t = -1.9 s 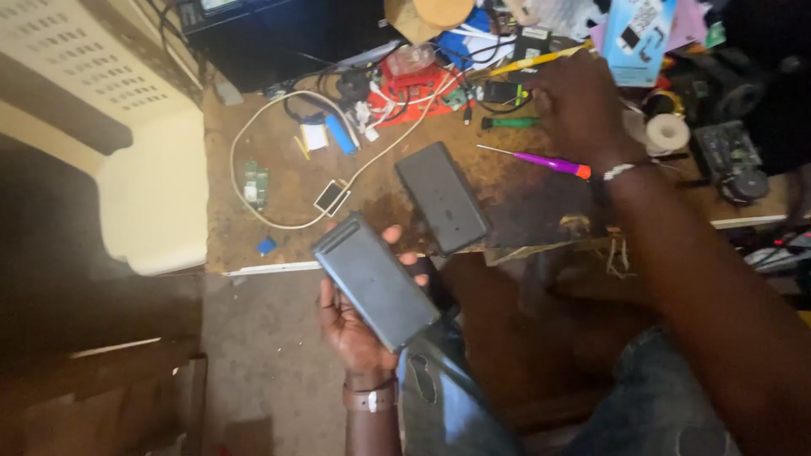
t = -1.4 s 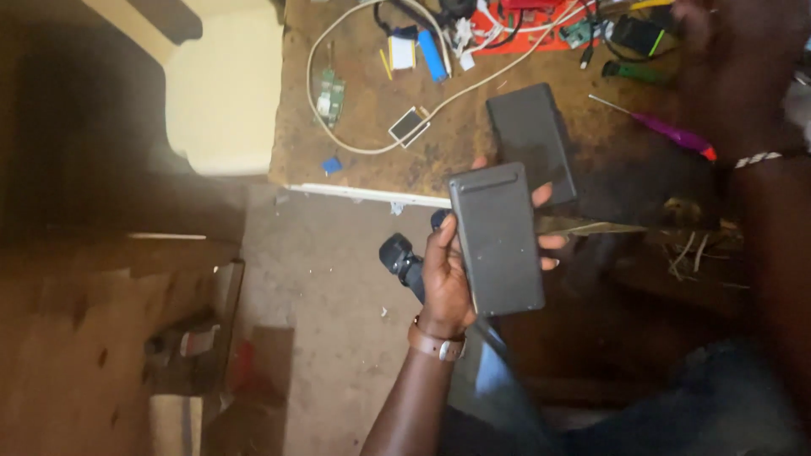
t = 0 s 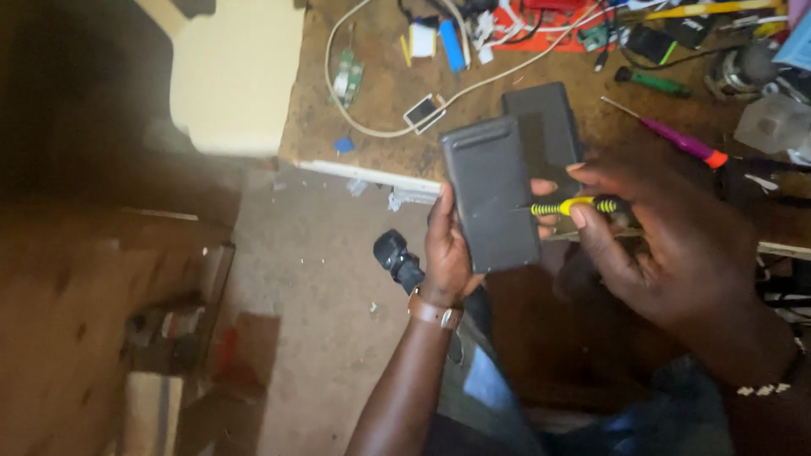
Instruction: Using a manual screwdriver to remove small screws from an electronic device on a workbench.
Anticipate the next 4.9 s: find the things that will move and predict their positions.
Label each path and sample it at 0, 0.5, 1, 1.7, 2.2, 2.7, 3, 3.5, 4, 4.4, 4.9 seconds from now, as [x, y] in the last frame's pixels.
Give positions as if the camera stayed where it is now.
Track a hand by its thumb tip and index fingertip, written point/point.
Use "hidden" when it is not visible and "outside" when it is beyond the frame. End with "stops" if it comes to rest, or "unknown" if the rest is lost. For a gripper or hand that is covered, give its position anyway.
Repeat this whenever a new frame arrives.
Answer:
dark gray device with raised ridge: [490, 195] [503, 198] [481, 192] [475, 184] [474, 180] [470, 180] [469, 177] [470, 177] [464, 173] stops
yellow and black screwdriver: [574, 206] [589, 200] [548, 217] [526, 228] [506, 207] [506, 210] [504, 209] [512, 207] [539, 201] [555, 191] [552, 193]
left hand: [445, 183]/[523, 164] [456, 190]/[509, 178] [434, 187]/[509, 159] [440, 187]/[505, 164] [435, 176]/[473, 158] [433, 173]/[498, 168] [434, 171]/[511, 175] [436, 174]/[506, 175] [424, 170]/[506, 168] [421, 168]/[506, 173] [424, 167]/[498, 167]
right hand: [578, 212]/[582, 172] [571, 203]/[569, 196] [548, 227]/[542, 206] [531, 242]/[508, 201] [514, 205]/[492, 169] [512, 219]/[488, 193] [514, 215]/[493, 199] [513, 211]/[502, 198] [539, 205]/[536, 193] [548, 194]/[547, 182] [547, 193]/[546, 182]

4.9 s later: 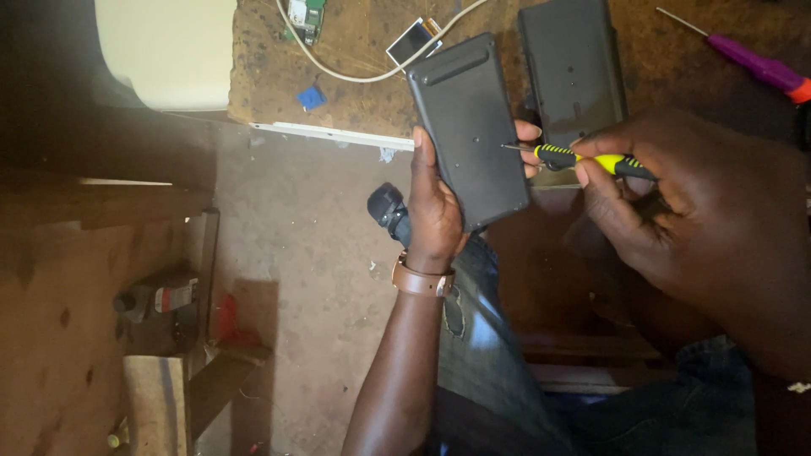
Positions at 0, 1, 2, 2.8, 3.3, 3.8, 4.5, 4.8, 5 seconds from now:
yellow and black screwdriver: [596, 161] [576, 158] [586, 168] [578, 161] [575, 163] [575, 152] [576, 152] [568, 149] [584, 153]
right hand: [589, 162]/[586, 145] [582, 153]/[545, 113] [561, 191]/[537, 147] [596, 147]/[561, 122] [583, 154]/[551, 134] [591, 141]/[583, 119] [593, 134]/[563, 110] [582, 140]/[574, 118] [559, 195]/[573, 148]

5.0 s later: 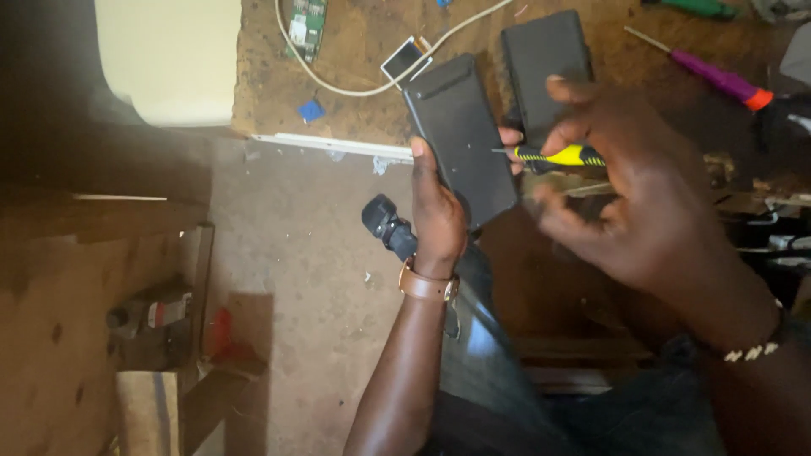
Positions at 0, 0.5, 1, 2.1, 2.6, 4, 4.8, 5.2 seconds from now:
dark gray device with raised ridge: [461, 141] [460, 139] [460, 138] [459, 139] [460, 138] [459, 139] [441, 143] [436, 145]
yellow and black screwdriver: [564, 155] [552, 153] [555, 150] [552, 147] [557, 146] [669, 122] [601, 192] [544, 228]
left hand: [414, 142]/[508, 139] [414, 140]/[503, 133] [412, 138]/[497, 128] [412, 140]/[501, 134] [412, 139]/[495, 129] [402, 139]/[491, 115] [387, 162]/[427, 143] [384, 162]/[463, 106]
right hand: [543, 194]/[554, 150] [567, 136]/[557, 115] [575, 165]/[552, 131] [553, 143]/[546, 99] [565, 158]/[535, 131] [695, 110]/[692, 78] [602, 199]/[615, 172] [544, 231]/[546, 222]

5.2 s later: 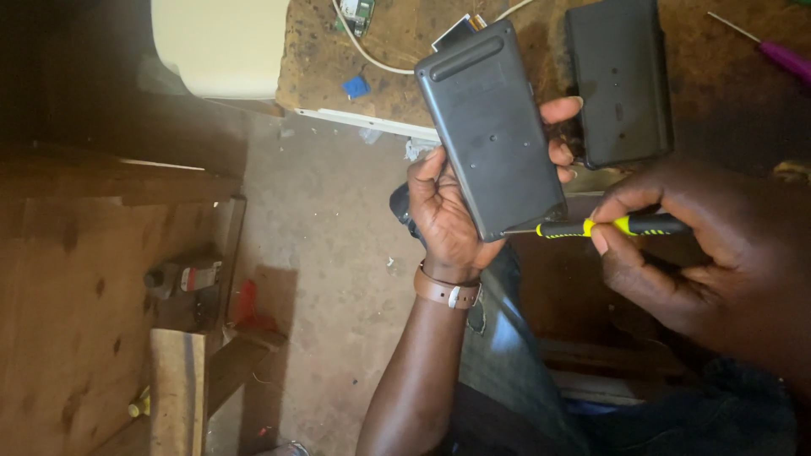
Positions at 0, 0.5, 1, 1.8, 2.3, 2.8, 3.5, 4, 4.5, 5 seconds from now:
dark gray device with raised ridge: [490, 130] [478, 106] [469, 108] [471, 107] [472, 108] [472, 110] [468, 110] [469, 112] [471, 114] [480, 112]
yellow and black screwdriver: [604, 227] [571, 217] [529, 208] [544, 205] [554, 206] [560, 209] [562, 205] [564, 209] [659, 122] [516, 203]
left hand: [434, 145]/[524, 90] [433, 122]/[504, 66] [425, 122]/[500, 78] [432, 121]/[508, 81] [430, 123]/[505, 83] [430, 123]/[507, 83] [428, 121]/[492, 73] [423, 122]/[487, 70] [422, 121]/[481, 68] [432, 125]/[537, 84]
right hand: [603, 230]/[607, 221] [548, 239]/[544, 203] [542, 217]/[519, 194] [547, 207]/[524, 175] [558, 212]/[542, 196] [565, 230]/[549, 216] [569, 226]/[549, 190] [569, 219]/[547, 193] [704, 103]/[655, 84] [516, 215]/[511, 199]

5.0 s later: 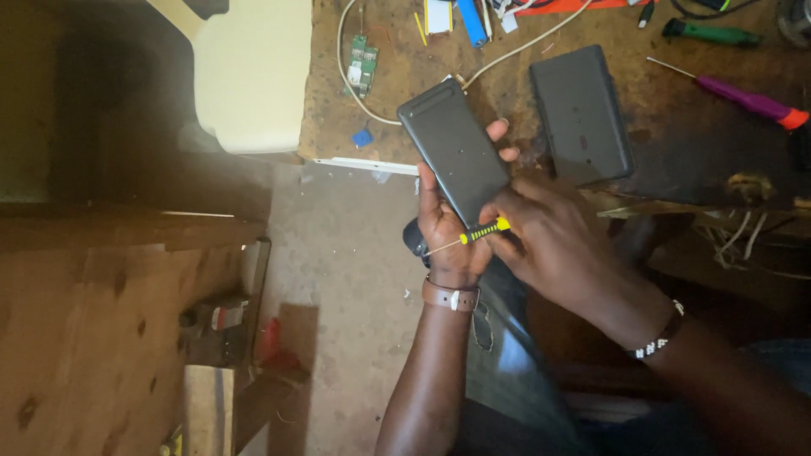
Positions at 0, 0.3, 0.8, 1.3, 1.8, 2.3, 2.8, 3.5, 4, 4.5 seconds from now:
dark gray device with raised ridge: [456, 153] [461, 153] [463, 156] [473, 158] [442, 154] [466, 165] [492, 171] [479, 175] [463, 173] [459, 173]
yellow and black screwdriver: [497, 225] [495, 227] [480, 238] [486, 244] [489, 222] [490, 243] [480, 271] [490, 261] [511, 226] [504, 229]
left hand: [418, 166]/[499, 128] [424, 166]/[506, 128] [433, 168]/[493, 128] [440, 162]/[502, 130] [418, 176]/[467, 130] [445, 166]/[499, 143] [468, 171]/[514, 171] [431, 162]/[516, 152] [426, 163]/[497, 151] [431, 164]/[503, 157]
right hand: [498, 236]/[492, 222] [499, 238]/[497, 223] [486, 241]/[496, 226] [494, 239]/[489, 214] [489, 238]/[493, 214] [497, 242]/[491, 219] [487, 255]/[492, 241] [486, 260]/[484, 239] [498, 245]/[484, 231] [502, 248]/[497, 235]

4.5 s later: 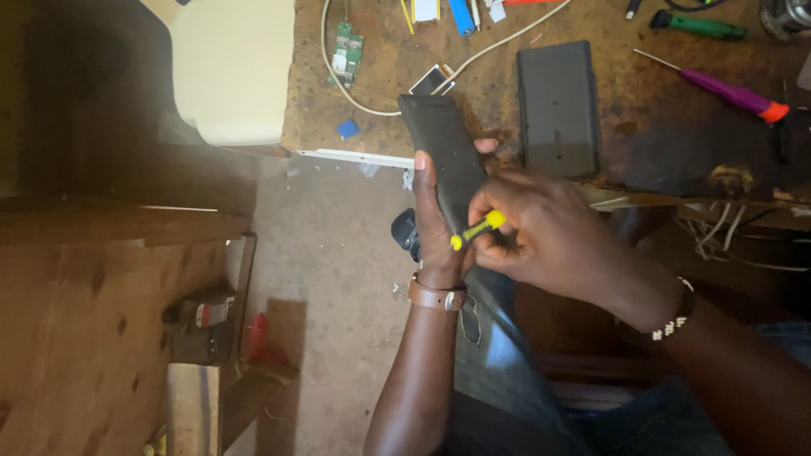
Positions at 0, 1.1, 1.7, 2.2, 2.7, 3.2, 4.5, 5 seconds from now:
dark gray device with raised ridge: [446, 165] [449, 166] [446, 166] [440, 156] [432, 146] stops
yellow and black screwdriver: [492, 220] [474, 247] [476, 234] [602, 107] [602, 101] [537, 211] [508, 195] [511, 198]
left hand: [418, 155]/[490, 148] [421, 154]/[497, 156] [420, 160]/[494, 150] [410, 156]/[454, 114] [392, 158]/[447, 101] [383, 162]/[455, 122] [400, 157]/[453, 114] [395, 158]/[457, 129]
right hand: [490, 240]/[485, 227] [478, 243]/[475, 230] [488, 238]/[494, 237] [577, 134]/[580, 125] [614, 114]/[583, 77] [541, 219]/[535, 200] [505, 208]/[502, 190] [507, 218]/[485, 187]

